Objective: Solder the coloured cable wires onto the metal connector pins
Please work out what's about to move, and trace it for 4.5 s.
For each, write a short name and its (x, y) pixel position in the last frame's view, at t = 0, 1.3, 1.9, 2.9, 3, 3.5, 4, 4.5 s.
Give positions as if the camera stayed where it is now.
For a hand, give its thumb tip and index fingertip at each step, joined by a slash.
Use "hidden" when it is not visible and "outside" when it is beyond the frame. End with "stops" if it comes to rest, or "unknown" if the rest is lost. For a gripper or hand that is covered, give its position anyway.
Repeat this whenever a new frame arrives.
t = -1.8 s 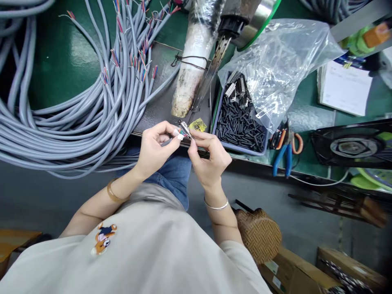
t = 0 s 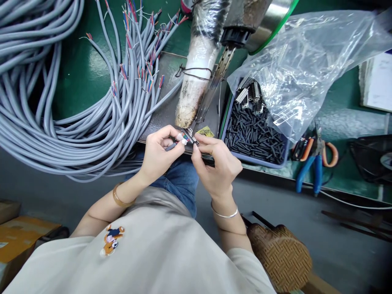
grey cable with coloured wires: (175, 143) (182, 173) (177, 170) (174, 157) (174, 158) (175, 168) (182, 163) (179, 157)
metal pin connector: (191, 137) (194, 157) (193, 162) (189, 151) (190, 150) (193, 156) (192, 154) (190, 153)
solder wire: hidden (204, 131) (217, 155) (208, 147) (207, 152) (204, 139) (213, 146) (217, 150)
left hand: (222, 144)/(215, 143) (219, 175)/(220, 176) (212, 173)/(218, 169) (216, 163)/(219, 163) (216, 162)/(220, 162) (213, 170)/(222, 162) (218, 174)/(223, 173) (214, 159)/(216, 165)
right hand: (228, 147)/(227, 153) (239, 162)/(241, 165) (222, 173)/(222, 178) (247, 163)/(245, 163) (238, 164)/(235, 165) (225, 167)/(223, 164) (231, 159)/(228, 152) (265, 171)/(273, 156)

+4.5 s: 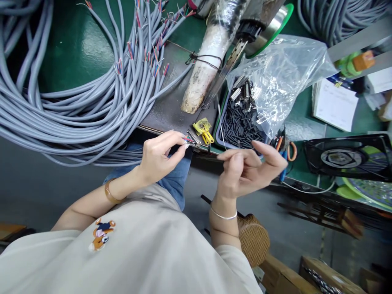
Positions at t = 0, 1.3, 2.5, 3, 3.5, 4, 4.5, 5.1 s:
grey cable with coloured wires: (183, 141) (187, 124) (188, 122) (186, 125) (187, 132) (185, 132) (186, 125) (183, 125)
metal pin connector: (194, 137) (196, 121) (199, 121) (195, 123) (194, 125) (198, 131) (196, 121) (199, 122)
solder wire: (222, 135) (229, 111) (219, 109) (222, 110) (218, 114) (219, 118) (218, 109) (218, 110)
left hand: (217, 144)/(219, 149) (221, 125)/(222, 132) (223, 124)/(225, 130) (222, 127)/(222, 133) (221, 134)/(227, 133) (220, 131)/(225, 134) (222, 123)/(227, 127) (223, 124)/(226, 125)
right hand: (266, 153)/(276, 138) (235, 134)/(233, 138) (229, 129)/(233, 131) (229, 132)/(232, 137) (231, 136)/(232, 140) (245, 141)/(249, 134) (232, 131)/(233, 134) (231, 130)/(230, 133)

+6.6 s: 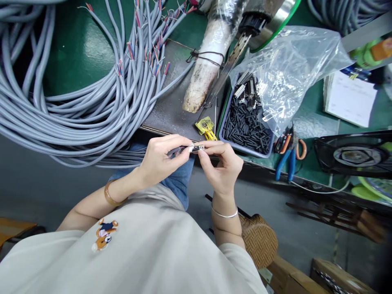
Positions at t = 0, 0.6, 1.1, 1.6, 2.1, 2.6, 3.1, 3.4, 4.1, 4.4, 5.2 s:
grey cable with coloured wires: (181, 149) (176, 155) (150, 153) (135, 169) hidden hidden hidden hidden hidden hidden hidden
metal pin connector: (198, 148) (191, 156) (170, 163) (147, 169) hidden hidden hidden hidden hidden hidden hidden
grey cable with coloured wires: (164, 78) (164, 78) (164, 78) (156, 87) (187, 147) (188, 148) (188, 146) (190, 148) (190, 149) (191, 150) (192, 152)
solder wire: (216, 123) (209, 131) (259, 152) (247, 142) (218, 126) (220, 122) (218, 122) (221, 123) (229, 125) (229, 124) (220, 122)
left hand: (221, 148)/(227, 151) (218, 155)/(220, 158) (200, 140)/(201, 141) (191, 103)/(192, 98) (233, 154)/(224, 155) (236, 159)/(224, 150) (235, 151)/(221, 149) (235, 154)/(221, 151) (232, 154)/(222, 152) (237, 159)/(224, 153) (236, 160)/(225, 155)
right hand: (231, 151)/(234, 154) (227, 160)/(227, 164) (312, 214)/(283, 183) (281, 187)/(264, 165) (243, 150)/(237, 149) (233, 147)/(230, 150) (239, 146)/(235, 143) (237, 146)/(236, 149) (234, 150)/(235, 148) (232, 148)/(233, 150) (231, 149)/(233, 151)

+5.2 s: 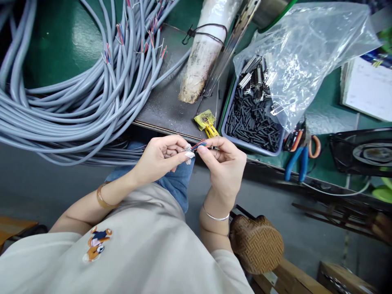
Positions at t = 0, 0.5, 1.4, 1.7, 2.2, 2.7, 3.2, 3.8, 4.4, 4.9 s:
left hand: (235, 158)/(223, 153) (236, 157)/(224, 156) (236, 159)/(225, 157) (237, 161)/(225, 157) (236, 163)/(227, 159) (238, 158)/(224, 156) (238, 158)/(229, 158) (239, 163)/(230, 161) (234, 156)/(229, 158) (237, 156)/(224, 158)
right hand: (230, 146)/(232, 148) (230, 147)/(232, 149) (230, 149)/(231, 151) (230, 149)/(230, 151) (229, 151)/(230, 154) (231, 150)/(232, 153) (233, 148)/(233, 150) (234, 155)/(234, 157) (232, 151)/(231, 153) (249, 148)/(241, 159)

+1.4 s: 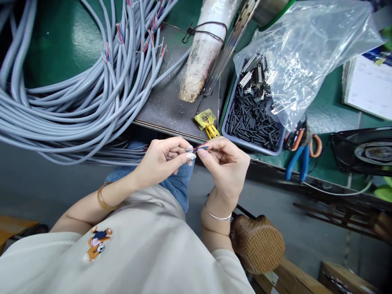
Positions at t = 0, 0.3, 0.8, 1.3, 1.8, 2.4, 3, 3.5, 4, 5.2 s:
grey cable with coloured wires: (189, 152) (189, 152) (191, 153) (190, 152) (191, 152) (192, 155) (192, 151) (191, 150) (186, 146) (138, 158)
left hand: (236, 158)/(225, 156) (237, 161)/(225, 156) (236, 162)/(227, 159) (239, 157)/(224, 156) (239, 158)/(229, 157) (239, 162)/(230, 160) (234, 156)/(229, 158) (237, 155)/(224, 158) (236, 152)/(222, 154) (179, 157)/(176, 158)
right hand: (230, 149)/(231, 151) (230, 149)/(231, 151) (230, 150)/(230, 153) (231, 150)/(232, 152) (233, 147)/(233, 150) (234, 154)/(234, 156) (232, 151)/(231, 153) (249, 147)/(241, 158) (230, 150)/(228, 152) (242, 154)/(240, 141)

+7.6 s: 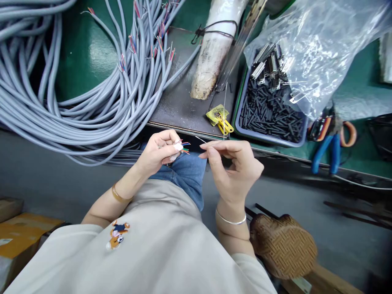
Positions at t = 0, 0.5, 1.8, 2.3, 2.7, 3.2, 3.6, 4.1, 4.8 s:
grey cable with coloured wires: (179, 147) (186, 150) (190, 159) (191, 156) (201, 150) (189, 139) (184, 139) (185, 145) (185, 155)
solder wire: (224, 121) (221, 127) (213, 122) (217, 125) (283, 122) hidden hidden hidden hidden
clear plastic bag of connectors: (318, 42) (318, 42) (318, 42) (318, 42) (318, 42) (293, 30) (291, 28) (287, 43) (275, 41)
left hand: (221, 147)/(209, 148) (228, 150)/(217, 153) (230, 160)/(221, 162) (231, 160)/(221, 162) (240, 156)/(245, 162) (235, 142)/(225, 146) (229, 144)/(219, 147) (234, 148)/(223, 153) (231, 158)/(221, 163)
right hand: (240, 149)/(240, 149) (237, 155)/(239, 157) (225, 153)/(225, 156) (233, 156)/(230, 156) (328, 163)/(338, 153) (317, 85)/(316, 85) (360, 49)/(351, 52) outside outside

